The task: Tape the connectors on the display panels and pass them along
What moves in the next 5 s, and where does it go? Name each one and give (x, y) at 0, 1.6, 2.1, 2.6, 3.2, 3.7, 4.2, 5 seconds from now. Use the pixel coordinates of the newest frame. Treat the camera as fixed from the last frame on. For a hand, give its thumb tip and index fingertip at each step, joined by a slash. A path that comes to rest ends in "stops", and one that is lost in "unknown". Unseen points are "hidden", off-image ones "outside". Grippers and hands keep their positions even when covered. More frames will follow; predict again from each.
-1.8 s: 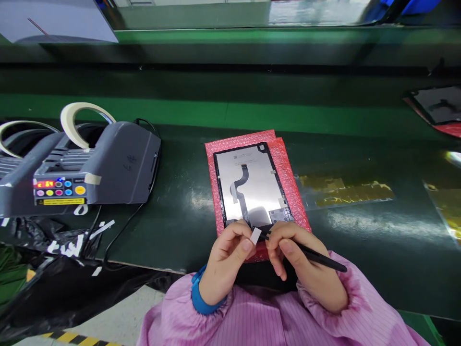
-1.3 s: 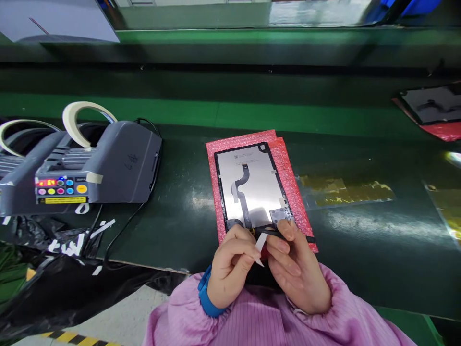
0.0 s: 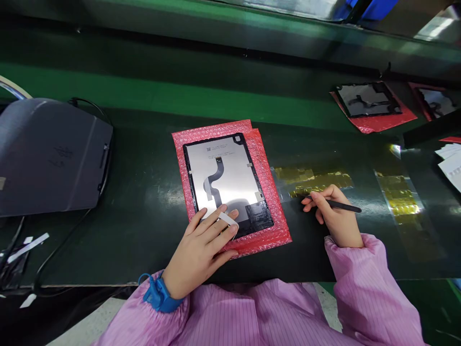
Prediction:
black tweezers: (333, 203) hidden (360, 88) (354, 193) (317, 249) (272, 250) (265, 251) (287, 247)
display panel with flex cable: (367, 99) (323, 91) (303, 76) (296, 139) (229, 192) (225, 189) stops
red bubble wrap bag: (376, 115) (323, 107) (296, 91) (252, 132) (176, 204) (161, 202) stops
white tape strip: (228, 219) (160, 121) (245, 93) (188, 134) (104, 194) (201, 232) (191, 235) (229, 240)
small yellow tape piece: hidden hidden hidden (385, 147) (257, 232) (220, 237) (221, 234) (221, 232)
left hand: (235, 247)/(241, 225) (208, 197)/(172, 114) (310, 119)/(239, 110) unknown
right hand: (310, 191)/(320, 200) (348, 107)/(356, 106) (331, 102)/(342, 100) (312, 204)/(328, 206) (310, 237)/(292, 237) (254, 240)/(259, 251) (250, 242)/(257, 251) (273, 235)/(273, 235)

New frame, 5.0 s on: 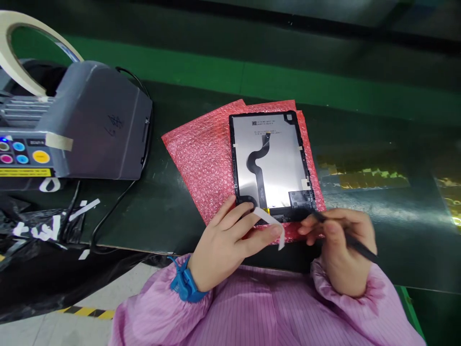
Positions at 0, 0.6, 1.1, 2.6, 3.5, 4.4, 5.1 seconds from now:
black tweezers: (344, 235) (357, 204) (277, 144) (330, 152) (331, 145) (311, 181) (423, 173)
display panel with flex cable: (271, 166) (271, 166) (271, 166) (276, 168) (276, 170) (264, 173) (266, 174)
red bubble wrap bag: (213, 165) (213, 165) (213, 165) (222, 184) (256, 176) stops
white tape strip: (271, 222) (288, 229) (250, 173) hidden hidden hidden (247, 173)
small yellow tape piece: (265, 211) (265, 211) (265, 211) (263, 213) (274, 221) (266, 218) (259, 222)
left hand: (254, 234)/(278, 230) (261, 254)/(286, 227) (231, 200)/(248, 192) (191, 194)/(187, 189) (230, 172)/(233, 163) (222, 198)/(218, 168) (234, 175)/(225, 142)
right hand: (326, 222)/(323, 221) (302, 227)/(355, 228) (244, 164)/(275, 152) (299, 149)/(323, 149) (310, 148)/(330, 154) (270, 199)/(299, 184) (405, 162)/(384, 177)

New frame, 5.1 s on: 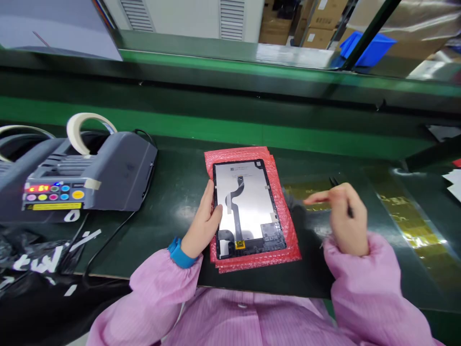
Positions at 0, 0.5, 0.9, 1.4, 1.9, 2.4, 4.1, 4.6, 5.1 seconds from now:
black tweezers: (342, 197) (344, 217) (343, 218) (342, 215) (319, 199) (318, 196) (401, 151) hidden hidden
display panel with flex cable: (445, 133) (445, 133) (445, 133) (445, 133) (445, 133) (445, 133) (445, 133) (383, 120) (351, 114)
red bubble wrap bag: hidden hidden hidden hidden hidden hidden (412, 133) (391, 139) (345, 132)
left hand: (219, 205)/(212, 179) (258, 246)/(267, 221) stops
right hand: (328, 190)/(325, 201) (325, 207)/(326, 210) (324, 210)/(326, 214) (324, 206)/(326, 210) (301, 192)/(305, 196) (300, 189)/(303, 196) (382, 138)/(372, 143) (368, 146)/(373, 140) (349, 132)/(352, 128)

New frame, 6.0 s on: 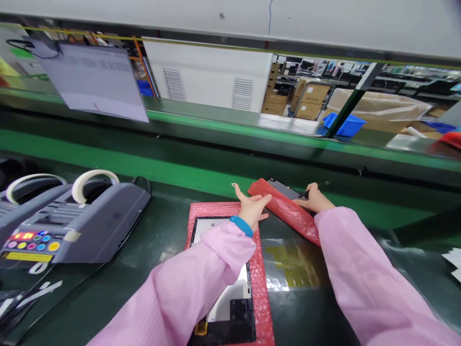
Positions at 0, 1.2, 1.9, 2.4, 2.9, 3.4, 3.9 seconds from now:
black tweezers: hidden hidden (263, 273) (266, 341) outside stops
display panel with flex cable: (288, 191) hidden (229, 266) stops
red bubble wrap bag: (288, 211) (218, 277) (227, 262) stops
white tape strip: (234, 185) (170, 197) (152, 215) (201, 316) (203, 319) stops
left hand: (273, 191)/(235, 184) (201, 226)/(174, 200) (179, 242)/(158, 220) outside/(205, 311) outside/(207, 307) outside/(214, 315) outside/(213, 315)

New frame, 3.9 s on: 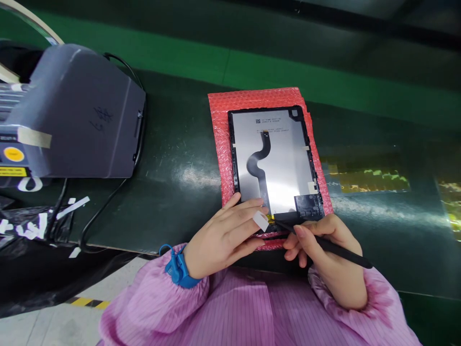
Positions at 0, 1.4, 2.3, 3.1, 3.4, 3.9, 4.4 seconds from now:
black tweezers: (323, 243) (374, 280) (354, 291) (291, 251) (283, 254) (280, 252) (403, 294)
white tape strip: (261, 221) (262, 241) (257, 225) (265, 253) (260, 258) (263, 258) (254, 254)
left hand: (260, 240)/(272, 218) (263, 260)/(256, 262) (266, 235)/(256, 240) (264, 273)/(269, 275) (261, 280)/(256, 288) (260, 274)/(258, 272) (262, 298)/(259, 274)
right hand: (295, 232)/(307, 244) (369, 287)/(324, 239) (332, 279)/(324, 279) (308, 232)/(299, 247) (298, 236)/(289, 248) (292, 232)/(289, 246) (349, 329)/(357, 308)

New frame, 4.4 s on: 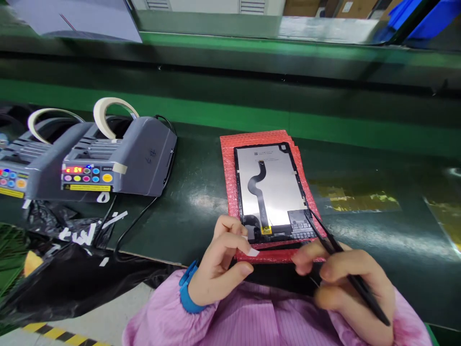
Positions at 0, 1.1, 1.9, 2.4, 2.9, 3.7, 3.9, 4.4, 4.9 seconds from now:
black tweezers: (346, 266) (265, 168) (272, 141) (294, 187) (333, 266) (304, 254) (304, 247) (390, 216) (363, 205)
white tape strip: (252, 252) (250, 190) (250, 187) stops
white tape strip: hidden hidden hidden (96, 204) (174, 225) (269, 256) (287, 309) (255, 225) (260, 239)
left hand: (253, 272)/(253, 259) (263, 237)/(264, 226) (244, 240)/(255, 228) (96, 206)/(96, 212) (163, 227)/(169, 235) (263, 268)/(271, 271) (294, 327)/(288, 325) (254, 257)/(271, 234) (254, 242)/(263, 249)
right hand: (313, 295)/(319, 280) (242, 186)/(262, 176) (253, 157)/(269, 152) unknown

